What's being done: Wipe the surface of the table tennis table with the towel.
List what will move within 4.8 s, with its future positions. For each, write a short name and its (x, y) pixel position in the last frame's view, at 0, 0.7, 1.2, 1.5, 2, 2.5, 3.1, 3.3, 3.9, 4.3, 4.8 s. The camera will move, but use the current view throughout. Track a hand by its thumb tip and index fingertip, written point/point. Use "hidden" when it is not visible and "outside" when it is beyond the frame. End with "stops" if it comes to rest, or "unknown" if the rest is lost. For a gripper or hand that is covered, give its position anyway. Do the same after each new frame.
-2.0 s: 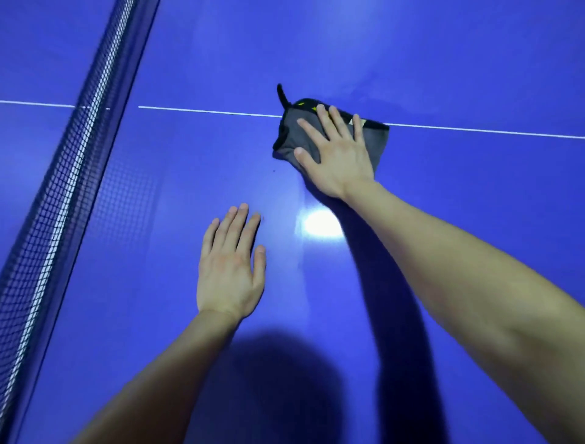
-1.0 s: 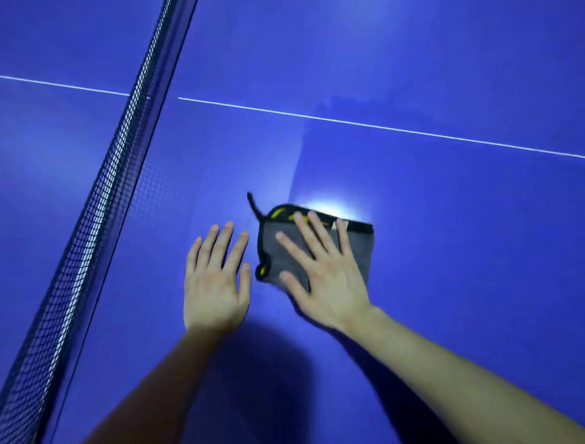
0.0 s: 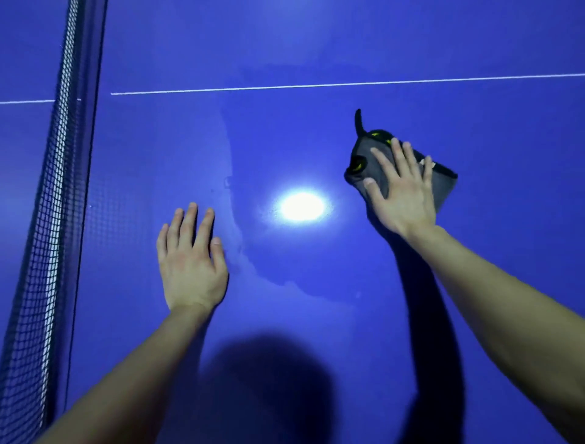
gray towel with black trim: (399, 174) (394, 271) (374, 340) (319, 268) (248, 183) (216, 289) (207, 246) (212, 168) (214, 284) (254, 171) (237, 407)
left hand: (212, 237)/(204, 210) (216, 239)/(206, 208) (231, 412)/(198, 314) (218, 433)/(187, 317) (167, 330)/(128, 222) (168, 331)/(127, 221) (170, 328)/(129, 220) (170, 328)/(129, 220) (169, 331)/(130, 219) (167, 333)/(132, 232) outside/(124, 384)
right hand: (370, 176)/(381, 148) (352, 275)/(369, 240) (343, 351)/(343, 311) (280, 285)/(290, 245) (215, 197)/(217, 163) (198, 320)/(178, 287) (183, 276)/(170, 240) (188, 191)/(180, 162) (194, 319)/(177, 284) (222, 188)/(226, 155) outside/(194, 393)

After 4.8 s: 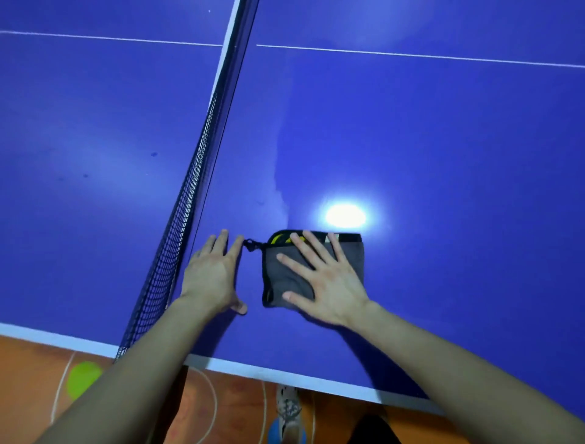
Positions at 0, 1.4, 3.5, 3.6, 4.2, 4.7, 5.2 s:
gray towel with black trim: (313, 268) (392, 313) (310, 355) (288, 305) (258, 320) (242, 340) (233, 344)
left hand: (254, 313)/(239, 229) (247, 318)/(236, 230) (193, 314)/(197, 294) (170, 299)/(177, 275) (153, 289)/(145, 252) (156, 294)/(156, 272) (151, 294)/(157, 270)
right hand: (286, 290)/(283, 251) (360, 313)/(366, 282) (273, 360)/(276, 323) (257, 311)/(264, 278) (226, 323)/(236, 290) (208, 354)/(220, 316) (198, 351)/(216, 316)

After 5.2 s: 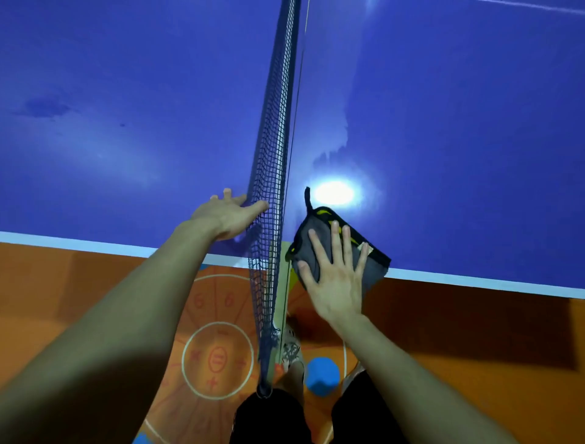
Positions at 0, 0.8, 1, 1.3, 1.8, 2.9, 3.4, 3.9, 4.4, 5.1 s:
gray towel with black trim: (337, 251) (332, 194) (331, 206) (329, 204) (322, 206) (332, 168) (326, 91) (335, 16) (335, 60) (336, 25)
left hand: (269, 202)/(249, 193) (265, 203)/(246, 191) (266, 203)/(247, 191) (267, 203)/(247, 192) (266, 204)/(245, 192) (283, 96)/(242, 96) (284, 65)/(245, 56) (285, 62)/(255, 49) (279, 59)/(257, 47) (280, 61)/(257, 43)
right hand: (303, 260)/(317, 229) (293, 198)/(313, 167) (294, 230)/(305, 187) (287, 225)/(301, 187) (289, 224)/(292, 187) (305, 189)/(303, 155) (301, 100)/(303, 77) (310, 17)/(311, 3) (315, 68)/(309, 47) (314, 29)/(309, 13)

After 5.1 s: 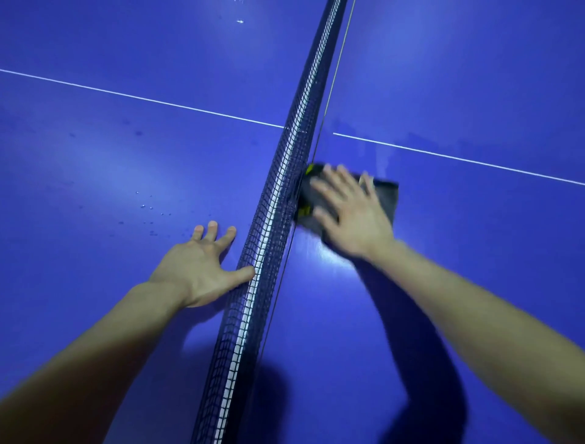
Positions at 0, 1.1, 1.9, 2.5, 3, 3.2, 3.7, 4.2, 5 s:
gray towel with black trim: (346, 201) (399, 183) (435, 265) (309, 289) (491, 402) (298, 382) outside outside outside
left hand: (256, 263)/(235, 219) (256, 267)/(234, 221) (261, 267)/(231, 221) (229, 358)/(200, 338) (233, 372)/(199, 356) (207, 425)/(179, 391) outside/(181, 429) outside outside
right hand: (313, 207)/(313, 178) (373, 180)/(377, 158) (401, 266)/(412, 236) (269, 297)/(277, 260) (445, 382)/(471, 348) (253, 398)/(264, 348) outside/(513, 436) outside outside

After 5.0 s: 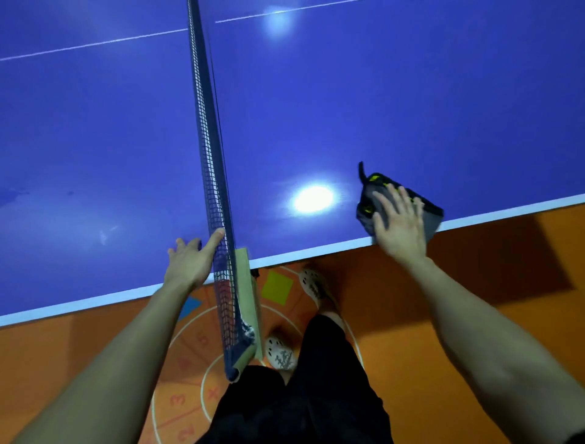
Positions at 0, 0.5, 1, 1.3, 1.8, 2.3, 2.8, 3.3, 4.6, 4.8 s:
gray towel with black trim: (399, 209) (307, 241) (381, 228) (282, 174) (15, 165) outside (41, 106) (147, 84) (172, 106) (176, 74)
left hand: (223, 231)/(209, 248) (220, 233)/(204, 234) (218, 231)/(211, 246) (192, 199)/(173, 168) outside outside outside/(3, 98) (91, 124)/(88, 108) (104, 89)/(103, 79) (105, 89)/(103, 78)
right hand: (374, 215)/(376, 194) (291, 257)/(289, 236) (383, 219)/(379, 212) (295, 146)/(278, 145) (19, 148)/(52, 147) outside (84, 104)/(79, 103) (177, 101)/(184, 98) (151, 121)/(158, 94) (153, 83)/(160, 60)

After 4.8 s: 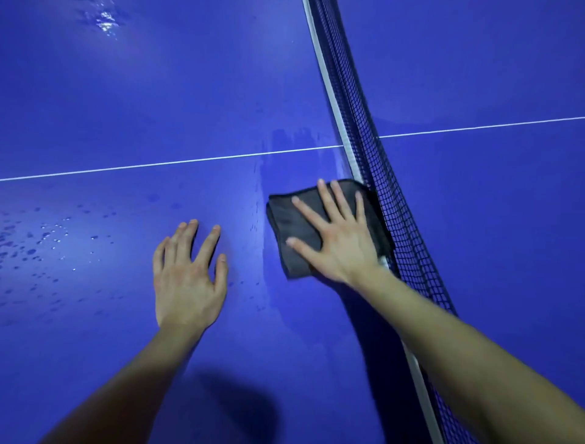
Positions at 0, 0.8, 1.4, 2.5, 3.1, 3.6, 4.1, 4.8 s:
gray towel with black trim: (327, 227) (319, 158) (324, 221) (291, 270) (282, 199) (364, 381) (396, 439) (408, 428)
left hand: (217, 251)/(209, 225) (217, 251)/(208, 226) (216, 251)/(208, 226) (205, 252)/(199, 228) (207, 251)/(200, 227) (228, 327)/(223, 310) (241, 383)/(227, 352) (240, 384)/(226, 352)
right hand: (291, 239)/(298, 197) (296, 157)/(302, 129) (295, 224)/(300, 188) (258, 279)/(258, 239) (253, 205)/(255, 172) (331, 379)/(330, 332) (362, 438)/(367, 387) (374, 422)/(381, 376)

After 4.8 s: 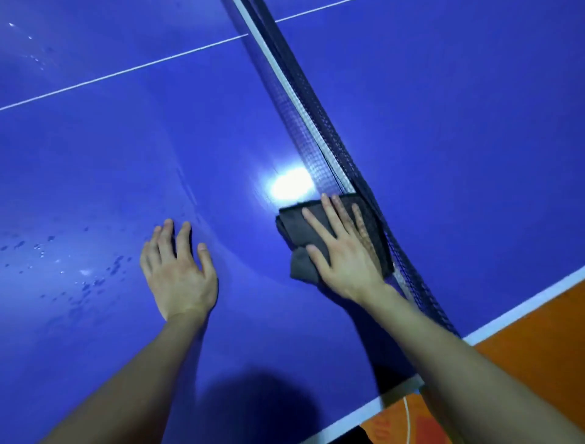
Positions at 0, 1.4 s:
gray towel with black trim: (334, 238) (319, 251)
right hand: (309, 244)/(307, 208) (298, 255)/(297, 219)

